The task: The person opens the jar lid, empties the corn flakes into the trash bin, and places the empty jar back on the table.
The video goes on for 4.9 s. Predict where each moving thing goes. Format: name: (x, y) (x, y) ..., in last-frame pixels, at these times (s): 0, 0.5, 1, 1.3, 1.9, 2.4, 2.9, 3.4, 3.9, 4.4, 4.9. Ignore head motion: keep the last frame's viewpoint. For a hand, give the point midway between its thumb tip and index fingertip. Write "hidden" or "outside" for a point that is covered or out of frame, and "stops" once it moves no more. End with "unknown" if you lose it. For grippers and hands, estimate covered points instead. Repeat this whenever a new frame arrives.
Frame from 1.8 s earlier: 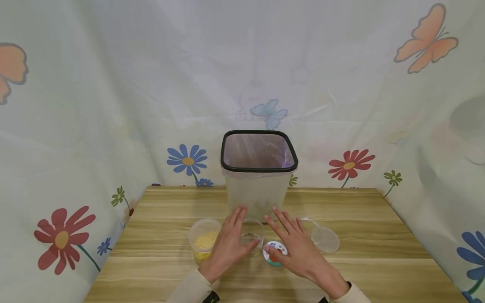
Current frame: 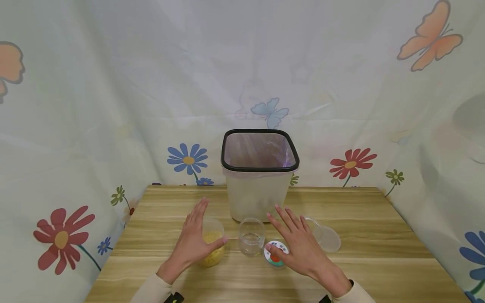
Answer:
clear plastic jar of corn flakes: (209, 244) (209, 244) (209, 244) (208, 243) (207, 243) (207, 238) (215, 229) (227, 222) (242, 217) (248, 215) (250, 217)
translucent round jar lid: (208, 233) (208, 233) (208, 233) (207, 235) (207, 235) (207, 230) (216, 223) (230, 217) (246, 213) (255, 214) (260, 215)
left hand: (223, 217) (212, 226) (207, 233) (208, 237) (212, 239) (212, 234) (219, 226) (232, 221) (246, 217) (253, 212) (257, 212)

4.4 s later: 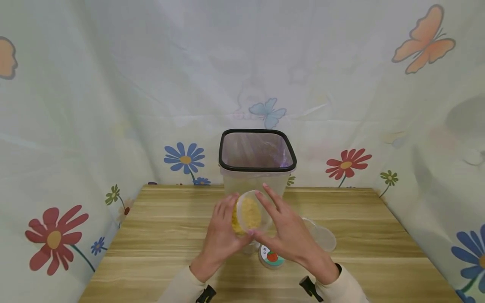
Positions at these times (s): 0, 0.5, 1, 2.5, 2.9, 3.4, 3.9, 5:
translucent round jar lid: (253, 213) (258, 215) (261, 216) (261, 221) (260, 219) (264, 216) stops
left hand: (251, 212) (255, 211) (257, 213) (260, 218) (258, 218) (258, 214) stops
right hand: (256, 209) (256, 205) (258, 205) (257, 221) (258, 227) (262, 208) (259, 206) (258, 218)

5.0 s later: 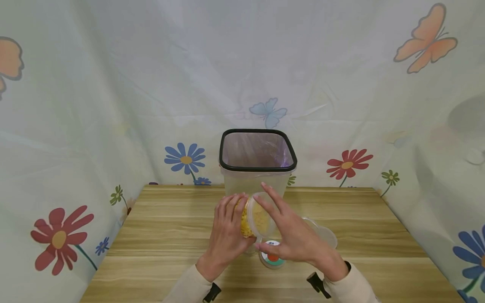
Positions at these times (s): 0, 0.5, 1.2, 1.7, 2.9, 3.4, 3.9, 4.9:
clear plastic jar of corn flakes: (249, 215) (250, 215) (248, 215) (248, 216) (248, 216) (245, 216) (239, 214) (207, 211)
translucent round jar lid: (261, 215) (262, 214) (260, 215) (260, 216) (261, 215) (265, 215) (270, 214) (247, 228)
left hand: (257, 214) (258, 213) (257, 212) (256, 214) (257, 213) (254, 214) (243, 212) (212, 210)
right hand: (259, 218) (260, 201) (257, 210) (257, 218) (257, 210) (260, 214) (264, 213) (241, 224)

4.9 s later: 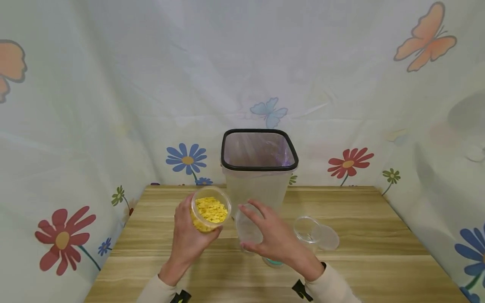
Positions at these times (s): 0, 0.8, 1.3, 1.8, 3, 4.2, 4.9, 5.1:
clear plastic jar of corn flakes: (209, 210) (190, 211) (183, 211) (180, 211) (184, 212) (188, 202) (197, 190) (200, 186)
translucent round jar lid: (249, 227) (219, 244) (215, 249) (215, 255) stops
left hand: (214, 209) (195, 211) (189, 210) (185, 211) (188, 211) (193, 202) (201, 190) (204, 186)
right hand: (244, 223) (215, 243) (210, 249) (210, 254) (210, 254) (223, 235) (261, 199) (267, 192)

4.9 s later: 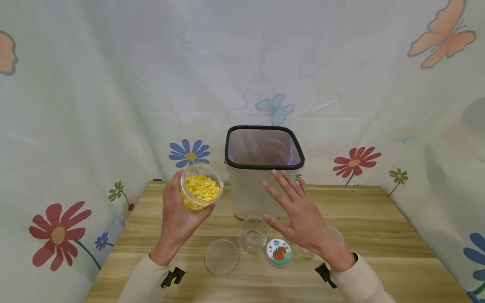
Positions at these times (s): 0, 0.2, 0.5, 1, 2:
clear plastic jar of corn flakes: (200, 188) (204, 184) (207, 177) (209, 166) (212, 153)
left hand: (205, 188) (207, 184) (211, 176) (212, 166) (216, 154)
right hand: (267, 199) (273, 191) (286, 173) (292, 154) (297, 142)

